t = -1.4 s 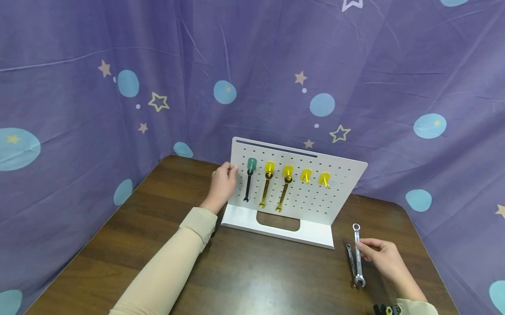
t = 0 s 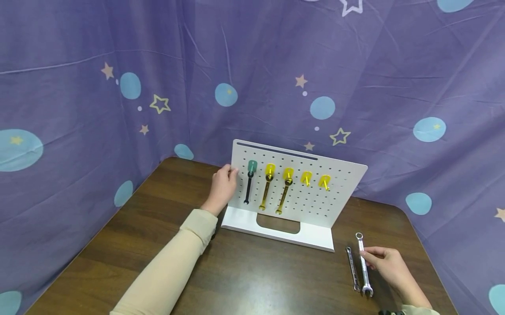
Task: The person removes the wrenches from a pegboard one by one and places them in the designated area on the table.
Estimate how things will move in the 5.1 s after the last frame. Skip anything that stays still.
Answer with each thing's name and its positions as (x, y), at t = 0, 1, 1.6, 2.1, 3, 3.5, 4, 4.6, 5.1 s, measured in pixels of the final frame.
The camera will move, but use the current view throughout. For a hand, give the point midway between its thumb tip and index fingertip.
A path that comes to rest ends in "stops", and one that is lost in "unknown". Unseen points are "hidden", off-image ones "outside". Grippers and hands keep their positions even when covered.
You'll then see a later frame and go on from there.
large silver wrench: (364, 264) (364, 266) (364, 267) (364, 270) (364, 273) stops
right hand: (355, 253) (355, 255) (355, 257) (354, 259) (357, 259) (355, 250) (347, 243) (340, 240) (333, 236)

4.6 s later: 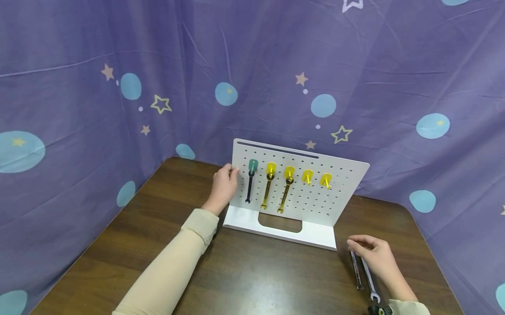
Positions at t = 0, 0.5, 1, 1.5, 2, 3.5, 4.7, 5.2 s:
right hand: (343, 239) (336, 235) (327, 229) (323, 228) (319, 228) (308, 224) (300, 221) (299, 222)

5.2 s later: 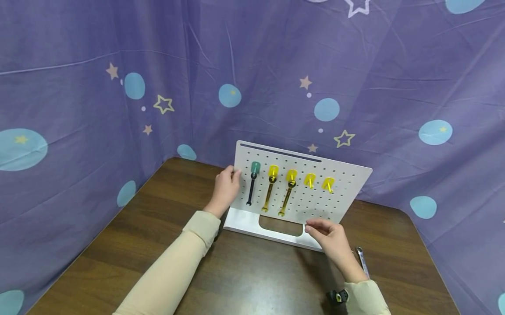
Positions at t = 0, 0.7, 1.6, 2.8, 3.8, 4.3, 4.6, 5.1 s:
right hand: (300, 225) (298, 220) (292, 216) (290, 212) (286, 205) (283, 201) (281, 199) (280, 199)

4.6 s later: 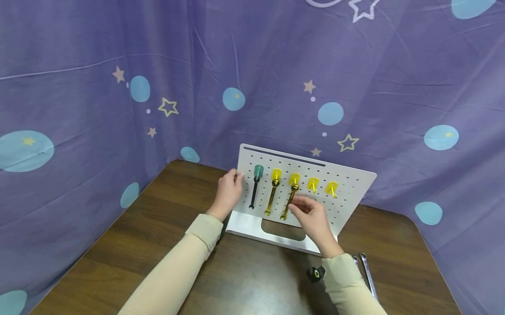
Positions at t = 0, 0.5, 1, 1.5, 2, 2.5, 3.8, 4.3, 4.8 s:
large gold wrench: (290, 202) (288, 204) (289, 207) (290, 211) (290, 214) (290, 214) (294, 216) (297, 218) (302, 222)
right hand: (284, 203) (283, 202) (283, 204) (285, 207) (285, 208) (285, 207) (288, 210) (292, 213) (296, 217)

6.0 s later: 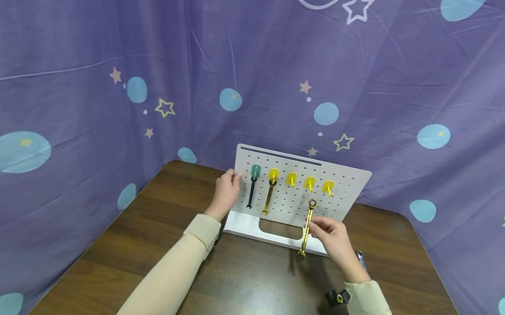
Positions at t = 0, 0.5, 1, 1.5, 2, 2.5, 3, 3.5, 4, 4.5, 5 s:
large gold wrench: (307, 227) (312, 231) (318, 233) (320, 235) (322, 237) (325, 238) (326, 240) (328, 242) (332, 243) (338, 247) (344, 252)
right hand: (302, 222) (307, 225) (312, 228) (315, 229) (317, 231) (319, 233) (321, 234) (323, 236) (327, 237) (332, 239) (338, 243)

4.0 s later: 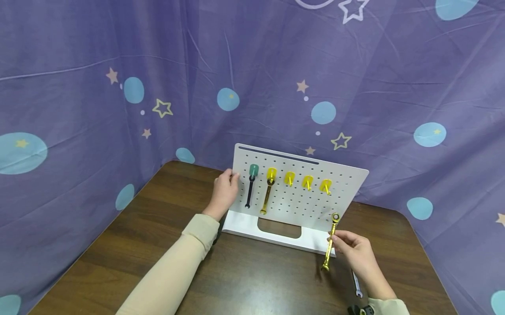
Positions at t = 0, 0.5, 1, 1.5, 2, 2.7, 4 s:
large gold wrench: (331, 242) (336, 245) (342, 250) (349, 256) (359, 263) (370, 269) (377, 279)
right hand: (326, 236) (330, 238) (336, 242) (344, 247) (353, 254) (363, 259) (368, 270)

